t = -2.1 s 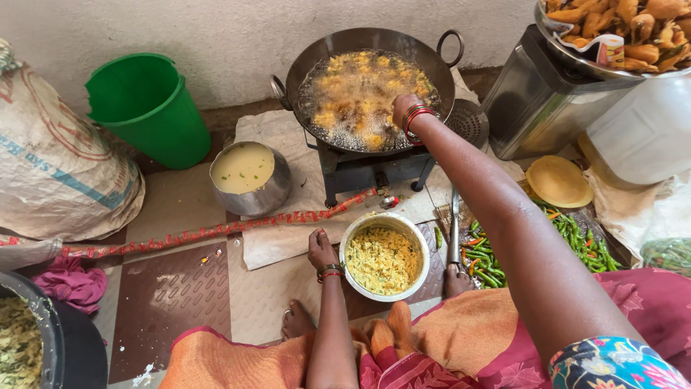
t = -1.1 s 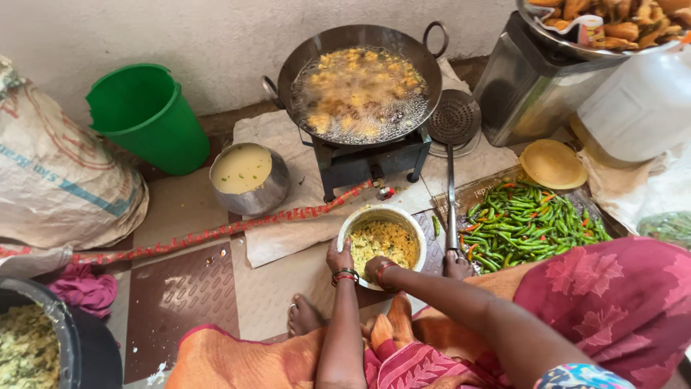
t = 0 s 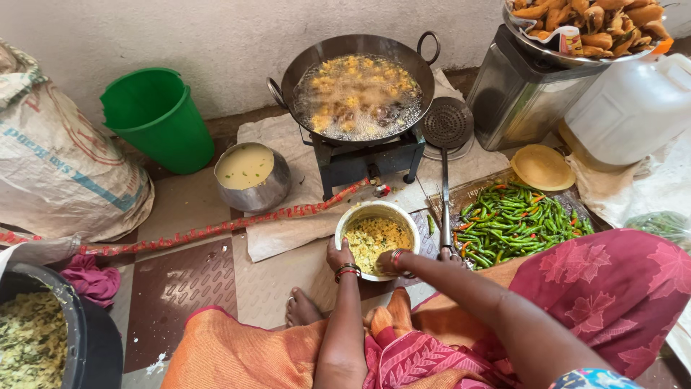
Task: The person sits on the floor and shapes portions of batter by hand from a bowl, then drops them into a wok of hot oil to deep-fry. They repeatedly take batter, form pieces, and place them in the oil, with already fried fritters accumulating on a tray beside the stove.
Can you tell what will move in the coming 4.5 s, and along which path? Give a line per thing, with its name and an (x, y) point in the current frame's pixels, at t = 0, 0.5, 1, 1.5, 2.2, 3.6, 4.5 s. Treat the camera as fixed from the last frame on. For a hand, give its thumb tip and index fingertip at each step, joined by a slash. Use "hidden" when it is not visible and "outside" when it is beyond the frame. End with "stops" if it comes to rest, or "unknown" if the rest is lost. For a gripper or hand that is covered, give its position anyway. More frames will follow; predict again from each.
left hand: (345, 235)/(337, 232) (343, 237)/(334, 234) (343, 239)/(334, 237) (316, 225)/(310, 224) (318, 227)/(312, 221) (346, 236)/(339, 232) (347, 229)/(337, 226)
right hand: (381, 276)/(381, 271) (370, 274)/(374, 267) (377, 272)/(380, 267) (374, 219)/(374, 216) (396, 117)/(394, 112) (367, 282)/(369, 280) (359, 269)/(362, 267)

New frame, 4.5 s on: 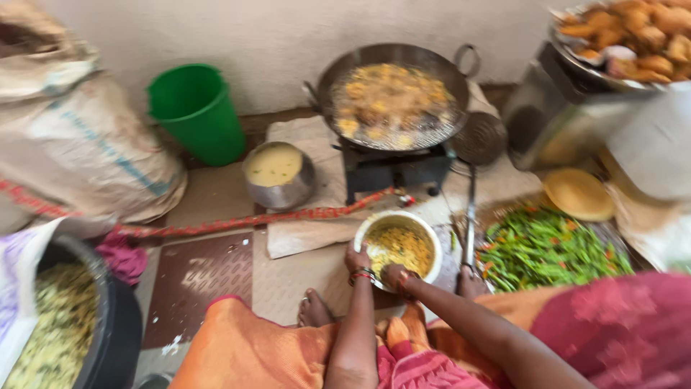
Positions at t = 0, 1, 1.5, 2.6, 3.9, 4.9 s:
left hand: (366, 234)/(356, 230) (341, 196)/(333, 193) (319, 188)/(312, 181) (377, 236)/(369, 228) (368, 243)/(358, 236) (366, 242)/(354, 233)
right hand: (374, 275)/(377, 273) (398, 261)/(390, 256) (413, 126)/(424, 130) (392, 244)/(393, 240) (381, 285)/(384, 289) (412, 279)/(414, 274)

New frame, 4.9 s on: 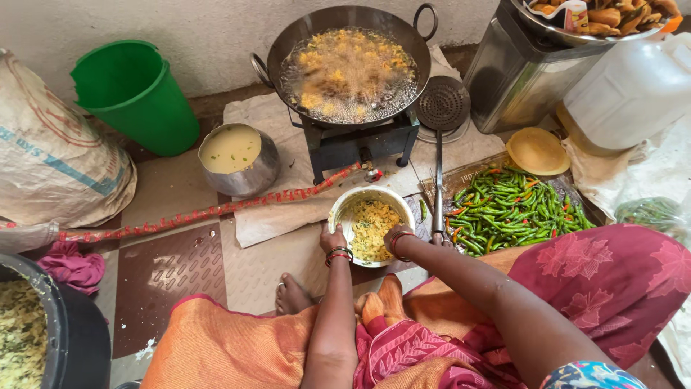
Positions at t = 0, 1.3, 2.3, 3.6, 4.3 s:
metal bowl of yellow batter: (371, 226) (373, 227) (377, 247) (370, 235) (372, 242)
left hand: (340, 220)/(327, 212) (343, 223)/(329, 213) (351, 233)/(341, 218) (340, 219)/(330, 210) (348, 212)/(331, 206)
right hand: (388, 251)/(390, 246) (369, 238)/(372, 242) (393, 96)/(393, 86) (366, 262)/(369, 258) (366, 274)/(371, 269)

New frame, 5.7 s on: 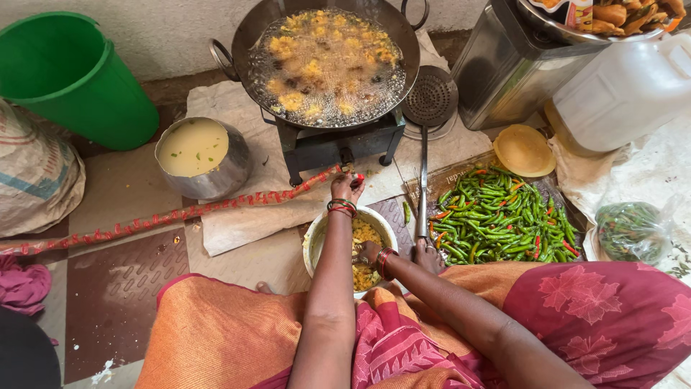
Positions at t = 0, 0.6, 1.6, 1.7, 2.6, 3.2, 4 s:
metal bowl of yellow batter: (351, 249) (351, 249) (351, 249) (351, 249) (331, 229) (323, 244) (323, 244)
left hand: (350, 162)/(352, 164) (350, 161)/(352, 163) (346, 158)/(351, 167) (344, 161)/(344, 171) (306, 212)/(298, 208) (278, 175)/(258, 163) (231, 198)/(208, 155)
right hand: (342, 258)/(345, 256) (346, 267)/(344, 258) (342, 257)/(344, 246) (339, 257)/(340, 246) (313, 247)/(311, 244) (316, 221)/(315, 219) (309, 76)/(306, 63)

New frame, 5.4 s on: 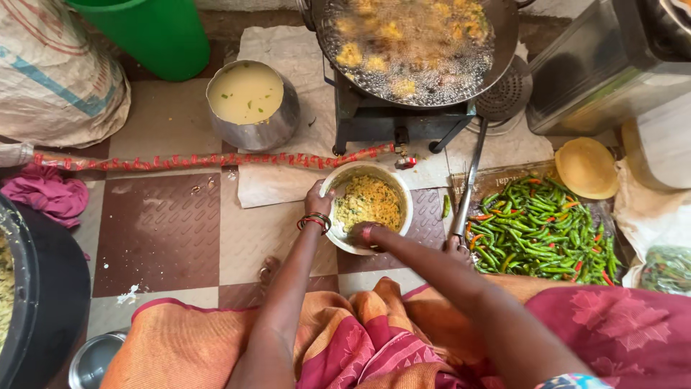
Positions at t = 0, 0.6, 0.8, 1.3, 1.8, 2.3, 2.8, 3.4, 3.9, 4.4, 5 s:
metal bowl of yellow batter: (366, 207) (367, 193) (366, 194) (364, 198) (365, 203) (369, 201) (370, 206) (368, 194) stops
right hand: (345, 242)/(350, 239) (346, 223)/(351, 217) (355, 219)/(354, 214) (406, 76)/(411, 89) (430, 58)/(431, 50) (366, 189)/(370, 179) (332, 221)/(339, 219) (364, 231)/(363, 224) (386, 225)/(387, 217) (362, 229)/(362, 224) (382, 229)/(385, 224)

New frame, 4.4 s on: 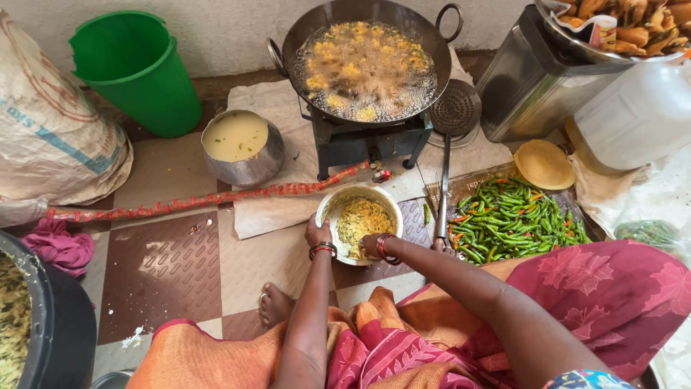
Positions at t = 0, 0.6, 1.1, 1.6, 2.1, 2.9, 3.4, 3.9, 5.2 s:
metal bowl of yellow batter: (360, 224) (361, 227) (363, 226) (364, 233) (365, 235) (362, 229) (361, 224) (362, 224) (360, 249)
left hand: (328, 215)/(318, 207) (330, 215)/(321, 208) (331, 217)/(322, 210) (331, 223)/(321, 216) (333, 223)/(324, 216) (330, 221)/(320, 213) (329, 218)/(319, 212) (331, 218)/(319, 211) (328, 242)/(319, 234)
right hand: (357, 258)/(356, 253) (376, 255)/(378, 250) (364, 214)/(362, 212) (377, 95)/(381, 89) (389, 106)/(390, 95) (365, 251)/(370, 248) (362, 250)/(365, 245) (359, 247)/(360, 245) (418, 82)/(418, 78)

